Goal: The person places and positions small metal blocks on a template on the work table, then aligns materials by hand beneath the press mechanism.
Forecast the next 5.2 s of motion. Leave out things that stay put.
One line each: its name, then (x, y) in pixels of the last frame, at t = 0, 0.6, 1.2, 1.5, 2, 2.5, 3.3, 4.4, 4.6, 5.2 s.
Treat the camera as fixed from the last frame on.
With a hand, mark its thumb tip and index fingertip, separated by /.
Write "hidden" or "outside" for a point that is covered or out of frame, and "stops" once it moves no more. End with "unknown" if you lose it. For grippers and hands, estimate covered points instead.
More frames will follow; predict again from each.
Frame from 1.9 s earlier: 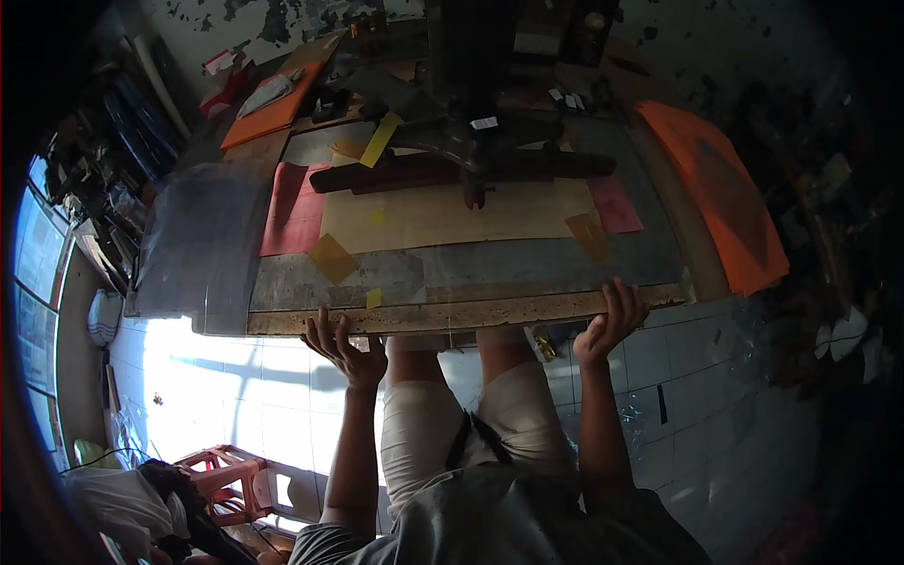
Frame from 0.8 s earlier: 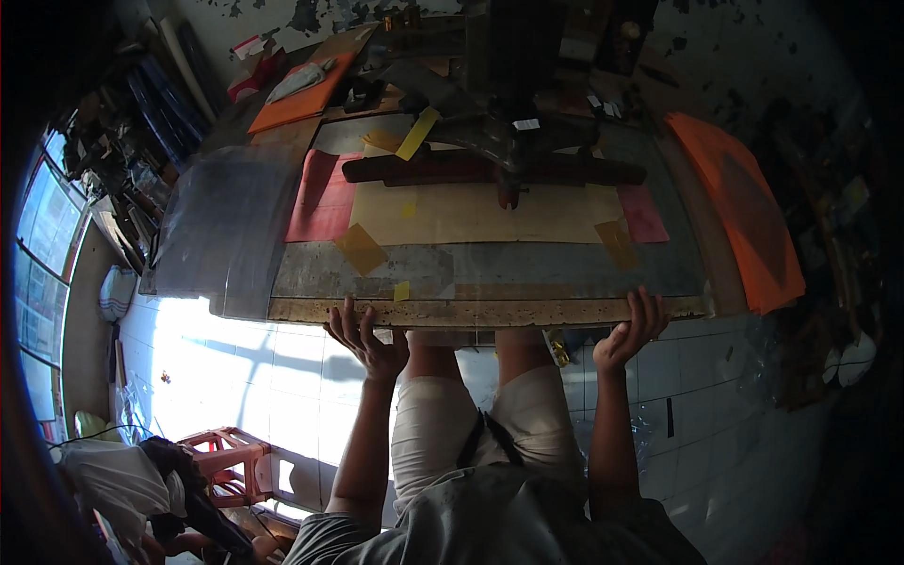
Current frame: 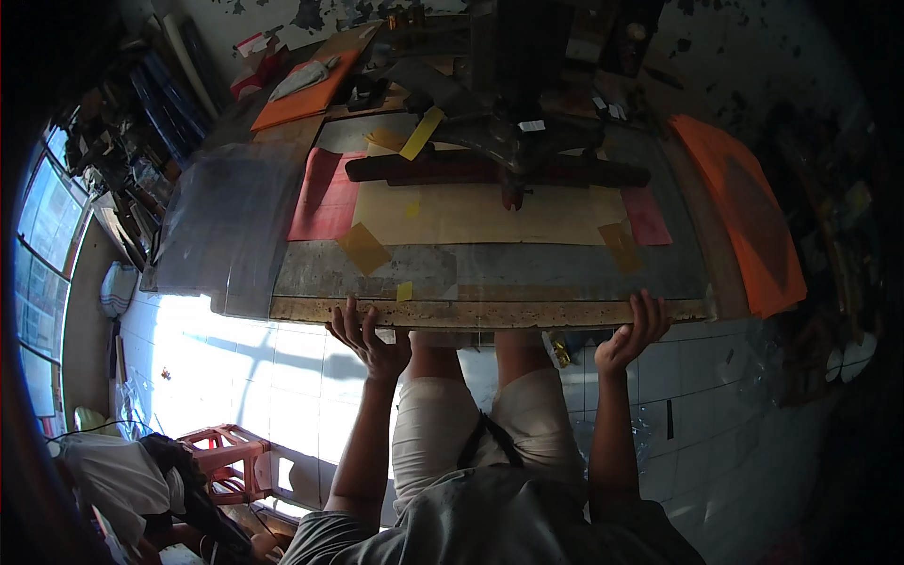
clear plastic sheet: (500, 298) (499, 298) (504, 296) (494, 296) (480, 308) (478, 330) (757, 216) (753, 219) (754, 216) (755, 211)
right hand: (629, 329)/(636, 295) (630, 332)/(635, 298) (628, 330)/(638, 295) (561, 346)/(585, 306) (543, 323)/(534, 298) (566, 342)/(550, 320) (781, 282)/(780, 262) (763, 276)/(761, 262) (770, 263)/(768, 247) (751, 257)/(754, 244)

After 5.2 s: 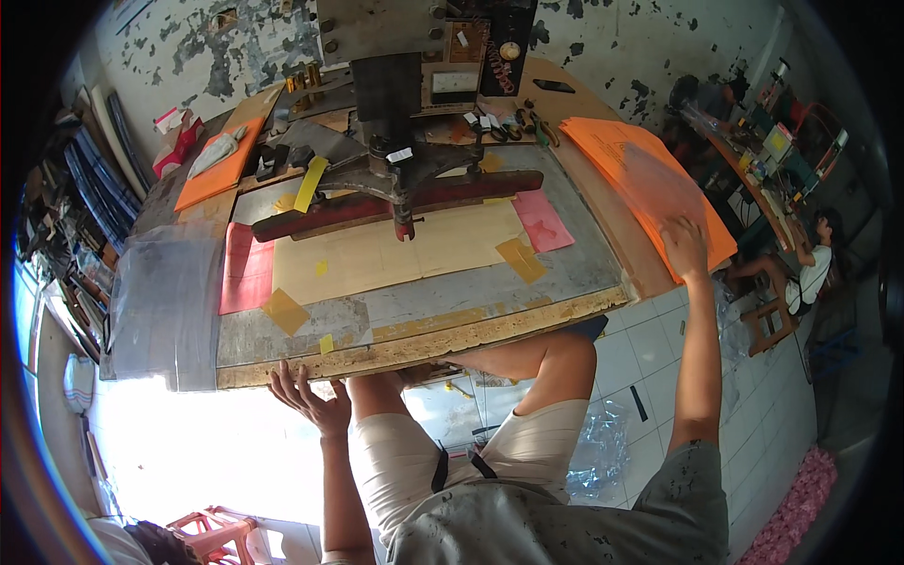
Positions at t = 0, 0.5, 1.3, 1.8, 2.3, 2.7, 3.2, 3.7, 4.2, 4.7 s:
small whitish metal block: hidden (490, 122) (522, 128) (500, 223) (488, 216) (489, 215) (476, 205) (459, 202) stops
left hand: (331, 374)/(301, 366) (334, 370)/(303, 367) (337, 369)/(304, 369) (333, 380)/(303, 366) (423, 318)/(417, 293) (476, 261)/(468, 225) (471, 240)/(467, 215) (461, 237)/(455, 213) (461, 238)/(449, 213) (465, 246)/(450, 211)
right hand: (665, 230)/(666, 217) (502, 132)/(496, 113) (535, 133)/(520, 125) (502, 227)/(500, 216) (492, 220)/(491, 207) (492, 216)/(492, 205) (483, 209)/(484, 201) (480, 219)/(469, 200) stops

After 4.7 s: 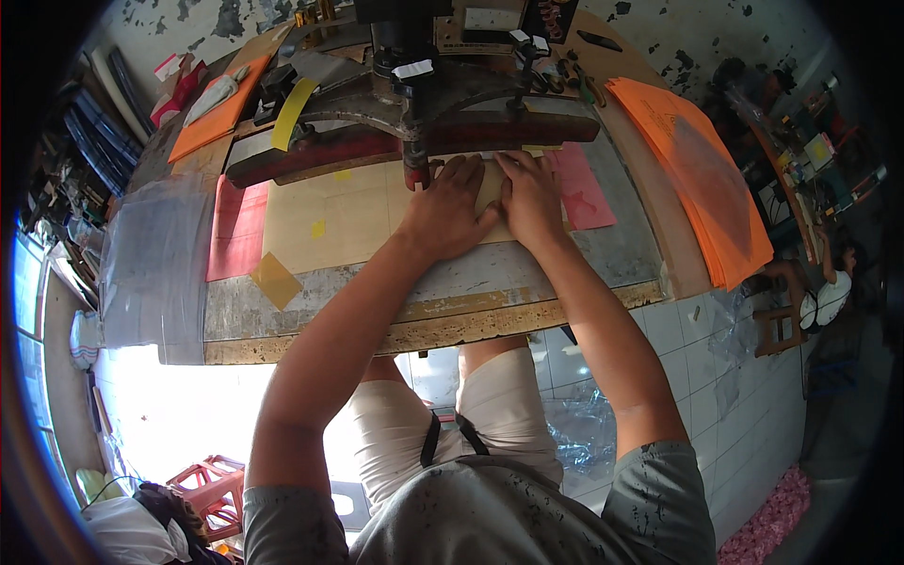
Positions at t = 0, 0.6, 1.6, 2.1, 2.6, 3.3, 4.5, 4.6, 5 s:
small silver metal block: hidden hidden hidden (543, 44) (538, 135) (354, 194) (347, 173) stops
left hand: (491, 208)/(477, 164) (489, 211)/(484, 163) (487, 209)/(476, 167) (490, 208)/(480, 171) (491, 246)/(481, 206) (345, 218)/(344, 200) (339, 219)/(330, 183) stops
right hand: (508, 182)/(500, 156) (510, 180)/(505, 155) (534, 124)/(548, 117) (553, 48)/(561, 35) (547, 143)/(540, 130) (363, 197)/(367, 188) (364, 209)/(357, 173) stops

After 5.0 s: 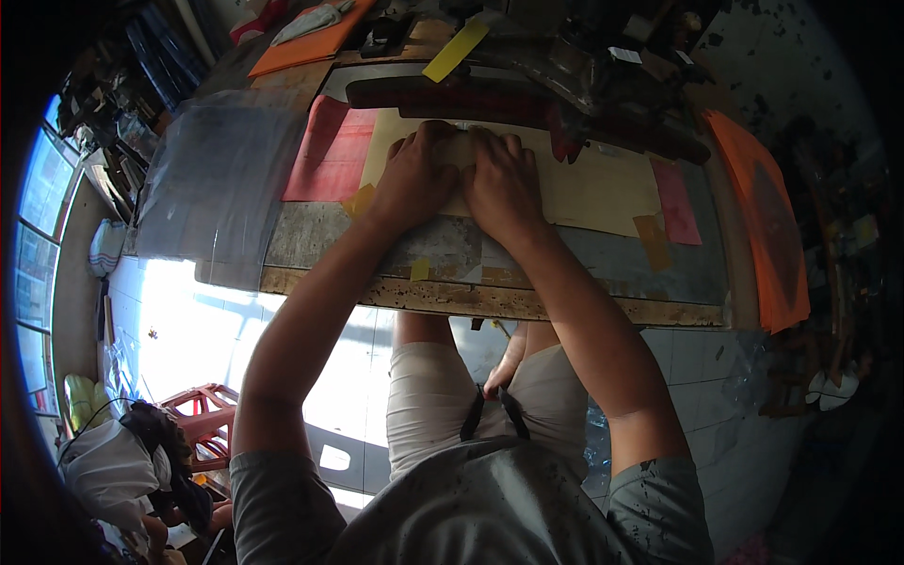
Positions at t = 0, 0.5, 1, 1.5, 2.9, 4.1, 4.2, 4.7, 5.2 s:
left hand: (445, 166)/(444, 128) (449, 169)/(445, 128) (446, 167)/(443, 121) (446, 170)/(452, 122) (452, 167)/(448, 123) (236, 268)/(235, 261) (233, 264)/(231, 256) (236, 253)/(238, 246) (159, 174)/(171, 167)
right hand: (469, 170)/(477, 129) (469, 166)/(476, 129) (476, 163)/(487, 125) (474, 164)/(479, 127) (467, 162)/(481, 126) (522, 319)/(536, 270) stops

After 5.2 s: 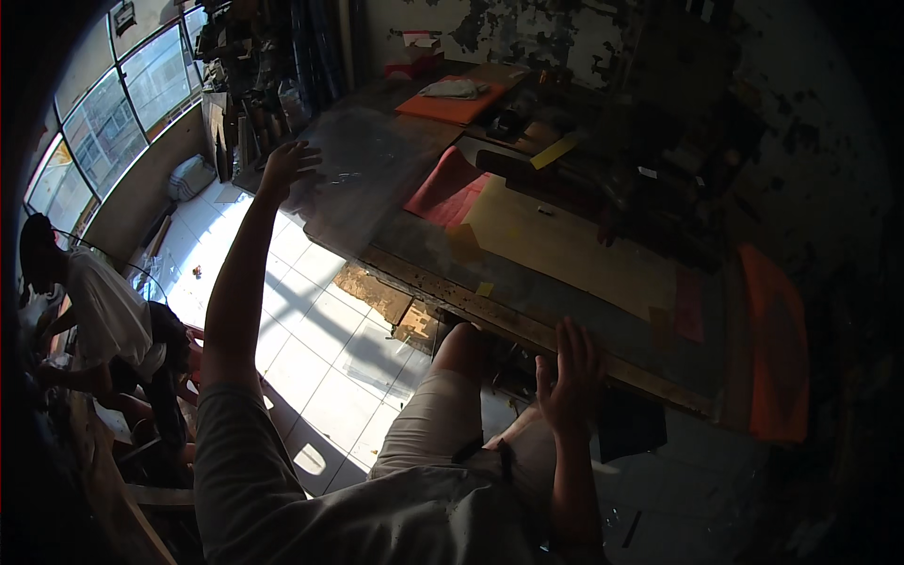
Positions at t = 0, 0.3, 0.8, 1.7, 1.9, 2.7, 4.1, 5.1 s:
clear plastic sheet: (346, 172) (296, 109) (444, 140) (565, 310) (565, 309) (572, 277) (579, 275) (538, 281)
left hand: (300, 142)/(309, 143) (251, 65)/(257, 54) (461, 209)/(481, 189) (496, 358)/(517, 333) (496, 356)/(521, 326) (490, 287)/(503, 254) (492, 290)/(505, 260) (537, 315)/(544, 291)
right hand: (541, 359)/(564, 324) (535, 358)/(559, 323) (531, 378)/(542, 344) (630, 369)/(650, 347) (631, 366)/(640, 354) (638, 341)/(651, 324) (698, 209)/(713, 195) (566, 313)/(563, 303)

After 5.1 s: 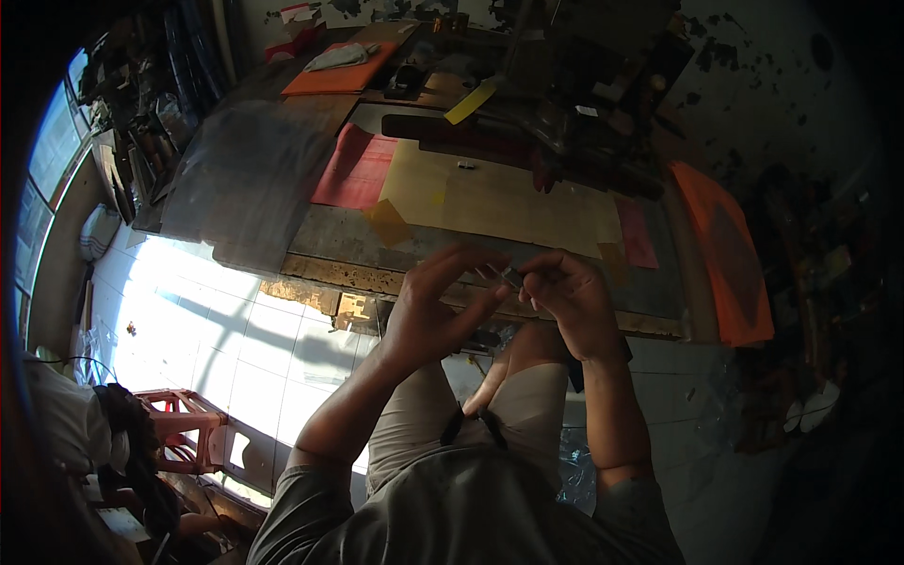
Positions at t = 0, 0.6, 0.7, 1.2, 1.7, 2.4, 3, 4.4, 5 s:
small gray metal block: (511, 278) (497, 294) (504, 293) (508, 304) (474, 316) (399, 309) hidden hidden hidden
clear plastic sheet: (492, 254) (489, 267) (491, 269) (491, 276) (491, 284) (469, 284) (455, 289) (523, 229) (522, 230)
left hand: (497, 290)/(498, 261) (485, 308)/(480, 294) (490, 315)/(484, 298) (501, 321)/(491, 317) (465, 309)/(462, 300) (378, 302)/(385, 303) (368, 348)/(368, 324) (430, 201)/(435, 192) (419, 207)/(437, 198)
right hand: (528, 280)/(520, 268) (505, 308)/(507, 283) (512, 307)/(512, 284) (518, 314)/(520, 295) (503, 330)/(507, 309) (491, 342)/(494, 317) (479, 345)/(483, 321) (616, 270)/(620, 262) (622, 273)/(624, 268)

